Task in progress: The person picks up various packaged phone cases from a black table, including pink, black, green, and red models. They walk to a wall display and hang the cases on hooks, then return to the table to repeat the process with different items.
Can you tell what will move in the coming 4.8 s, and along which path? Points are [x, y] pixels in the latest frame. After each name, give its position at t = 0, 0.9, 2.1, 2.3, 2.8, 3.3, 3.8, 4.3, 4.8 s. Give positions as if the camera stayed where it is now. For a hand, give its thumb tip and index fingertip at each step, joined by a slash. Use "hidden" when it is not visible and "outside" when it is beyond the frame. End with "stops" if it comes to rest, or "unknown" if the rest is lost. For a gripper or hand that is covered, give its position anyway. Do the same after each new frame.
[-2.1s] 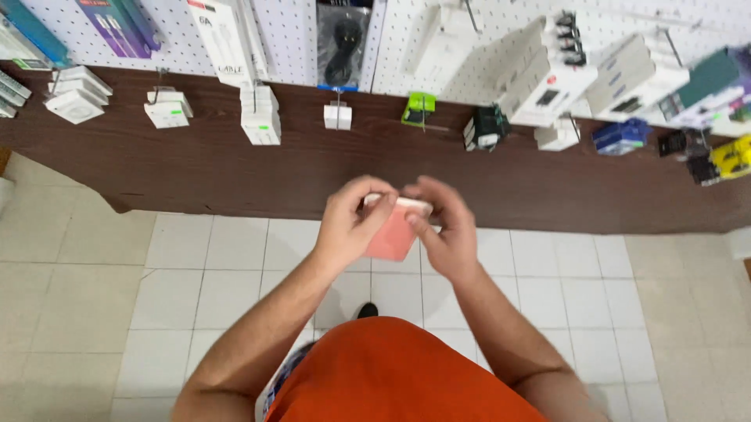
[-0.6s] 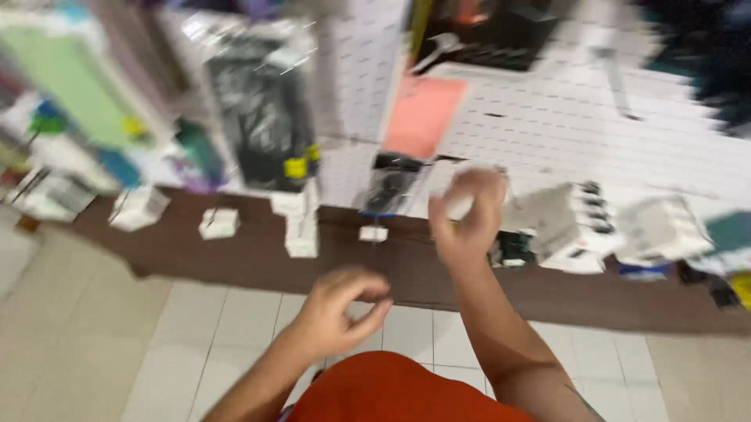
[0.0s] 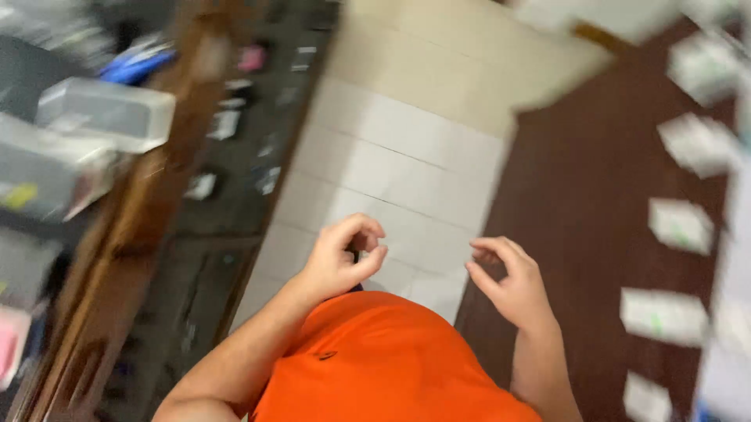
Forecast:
dark case in white packaging with small lettering: [108, 114] [6, 67] outside outside [378, 244] outside outside outside outside
left hand: [381, 249]/[380, 240] [136, 137]/[113, 125] outside outside [408, 216]/[416, 224] outside outside outside [528, 299]/[552, 288]
right hand: [470, 266]/[473, 246] [138, 129]/[117, 92] [248, 8]/outside [299, 40]/[313, 20] [404, 265]/[464, 269] outside outside outside [599, 307]/[652, 298]

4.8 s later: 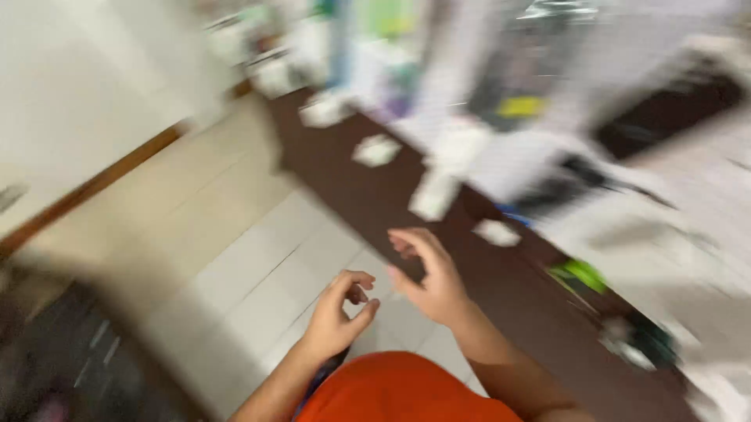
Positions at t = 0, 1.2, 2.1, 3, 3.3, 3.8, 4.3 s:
left hand: [376, 304]/[373, 282] outside outside outside outside outside outside
right hand: [390, 268]/[392, 233] outside outside outside outside outside outside

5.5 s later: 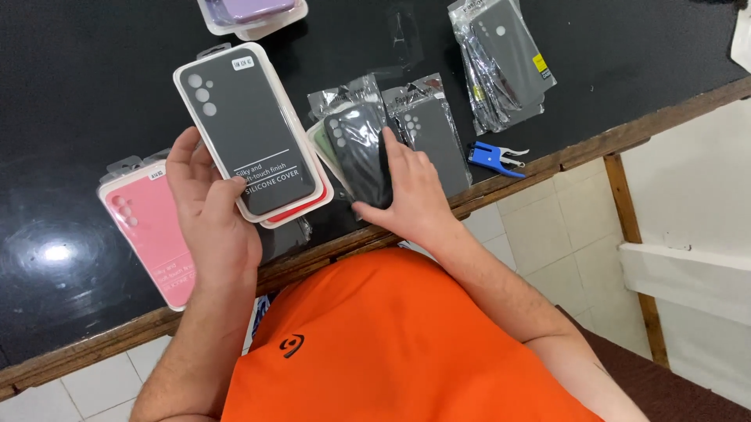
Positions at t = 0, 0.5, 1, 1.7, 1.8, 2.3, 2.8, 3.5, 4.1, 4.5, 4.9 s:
black silicone cover in white packaging: [246, 131] [218, 128] [249, 140] [231, 140] [221, 137] [295, 150] [349, 175] [364, 164] stops
red silicone cover in white packaging: [296, 209] [278, 206] [294, 215] [288, 214] [285, 214] [324, 224] hidden hidden hidden hidden hidden
black case in clear Fashion Case bag: [358, 147] [483, 87] [365, 147] [335, 149] [336, 143] [421, 117] [392, 157] [442, 268] outside outside outside
green silicone cover in white packaging: [323, 143] [323, 143] [323, 143] [357, 120] [358, 115] [403, 154] [436, 137] stops
left hand: [243, 188]/[191, 130] [211, 187]/[166, 138] [248, 194]/[197, 140] [234, 200]/[180, 147] [229, 201]/[169, 147] [295, 197]/[249, 140] [345, 212]/[333, 168] [434, 255]/[439, 231] outside outside outside
right hand: [357, 205]/[386, 127] [459, 153]/[516, 79] [375, 209]/[395, 129] [362, 197]/[365, 133] [362, 200]/[368, 130] [413, 172]/[455, 117] [372, 221]/[419, 144] [473, 247]/[465, 241] outside outside outside

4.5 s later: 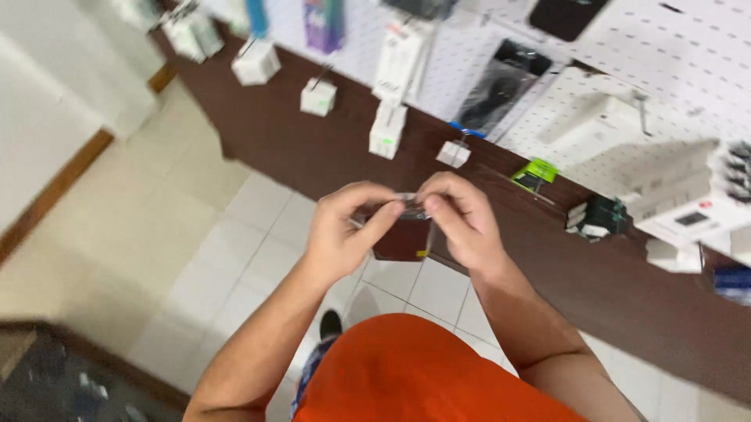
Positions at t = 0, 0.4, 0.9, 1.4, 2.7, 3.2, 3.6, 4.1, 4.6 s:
black silicone cover in white packaging: outside outside outside outside outside outside outside outside [188, 310]
black case in clear Fashion Case bag: [402, 231] [515, 99] outside outside hidden hidden hidden hidden hidden
left hand: [398, 206]/[401, 199] [560, 30]/[566, 39] outside outside outside outside outside outside [168, 313]/[109, 294]
right hand: [426, 198]/[417, 203] [590, 40]/[575, 57] outside outside outside outside outside outside [193, 282]/[150, 218]

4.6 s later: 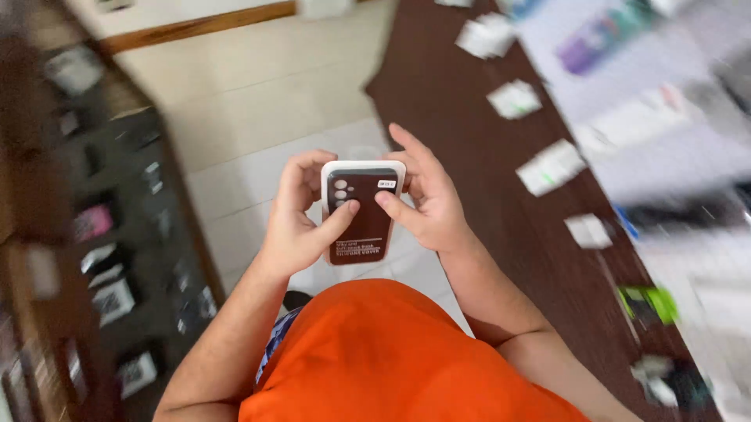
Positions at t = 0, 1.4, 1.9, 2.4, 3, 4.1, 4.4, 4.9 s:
black silicone cover in white packaging: [361, 212] outside outside outside stops
red silicone cover in white packaging: hidden hidden hidden hidden hidden outside outside [56, 361]
left hand: [354, 204]/[331, 157] outside unknown
right hand: [381, 194]/[399, 125] outside outside outside [387, 249]/[385, 234] outside outside [17, 407]/outside

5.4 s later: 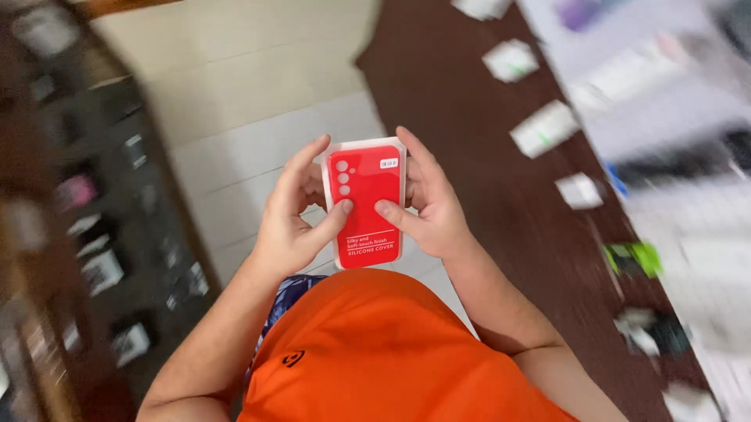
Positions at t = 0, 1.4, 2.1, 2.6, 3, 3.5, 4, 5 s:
red silicone cover in white packaging: [366, 204] outside outside outside outside hidden hidden hidden
left hand: [349, 205]/[323, 140] outside outside [705, 148]/[747, 116] [490, 144]/[490, 130] [340, 226]/[331, 220] [157, 366]/[129, 367] outside
right hand: [379, 207]/[403, 132] outside outside outside [515, 157]/[525, 140] [367, 206]/[361, 189] [176, 325]/[160, 324] outside

